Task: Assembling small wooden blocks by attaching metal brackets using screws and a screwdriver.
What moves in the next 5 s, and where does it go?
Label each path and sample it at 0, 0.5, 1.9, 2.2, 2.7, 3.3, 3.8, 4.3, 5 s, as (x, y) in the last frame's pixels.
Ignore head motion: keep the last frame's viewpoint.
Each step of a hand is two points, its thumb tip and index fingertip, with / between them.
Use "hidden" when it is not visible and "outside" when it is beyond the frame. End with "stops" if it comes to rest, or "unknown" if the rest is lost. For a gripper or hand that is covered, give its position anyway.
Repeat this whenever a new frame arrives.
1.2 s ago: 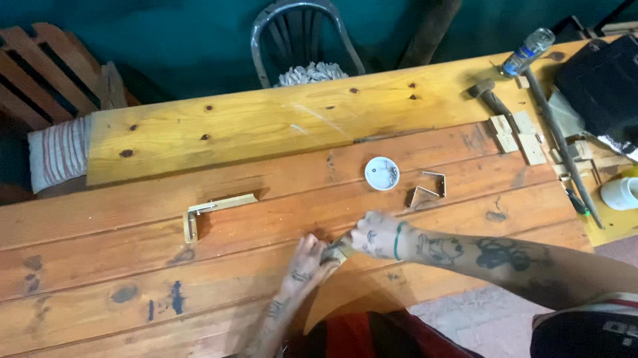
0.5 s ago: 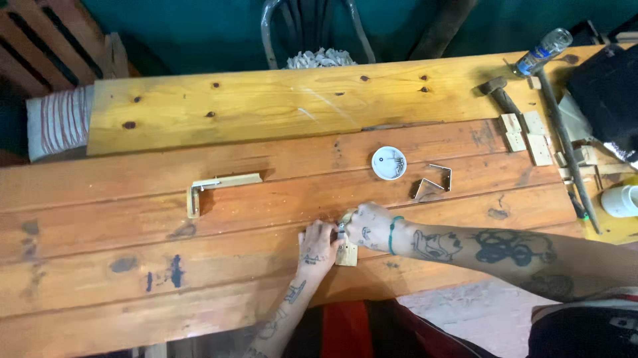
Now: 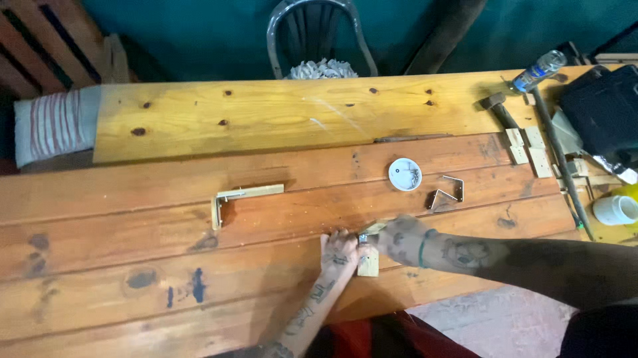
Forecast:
L-shaped wooden block assembly with metal bracket: (368, 256) (362, 254) (392, 250) (386, 231) (394, 235) (356, 242) (315, 257) (210, 287) (213, 263)
black and yellow screwdriver: (378, 228) (393, 254) (423, 228) stops
left hand: (368, 251)/(357, 247) (360, 255)/(350, 253) (361, 250)/(363, 233) (370, 247)/(356, 237) (378, 249)/(377, 246) (347, 263)/(336, 247) (323, 279)/(301, 271) (222, 301)/(221, 304) (219, 275)/(216, 272)
right hand: (385, 245)/(390, 242) (404, 265)/(410, 269) (389, 232)/(390, 219) (405, 227)/(406, 218) (403, 251)/(403, 241) (375, 248)/(375, 232) (330, 294)/(323, 280) (240, 309)/(238, 301) (241, 291)/(242, 287)

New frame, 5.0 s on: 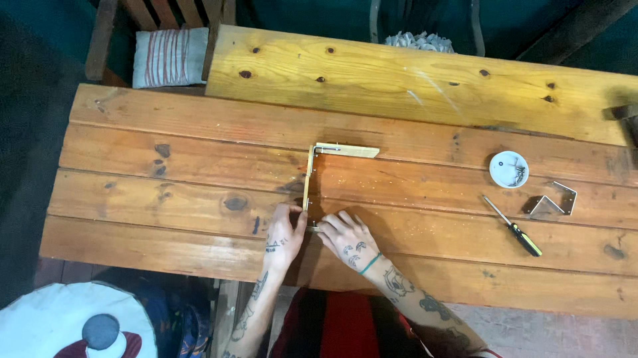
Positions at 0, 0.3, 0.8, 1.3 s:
left hand: (305, 217)/(301, 214) (305, 215)/(302, 213) (304, 215)/(301, 213) (290, 229)/(293, 230)
right hand: (323, 236)/(324, 233) (323, 236)/(324, 232) (325, 240)/(325, 224) (399, 256)/(405, 241)

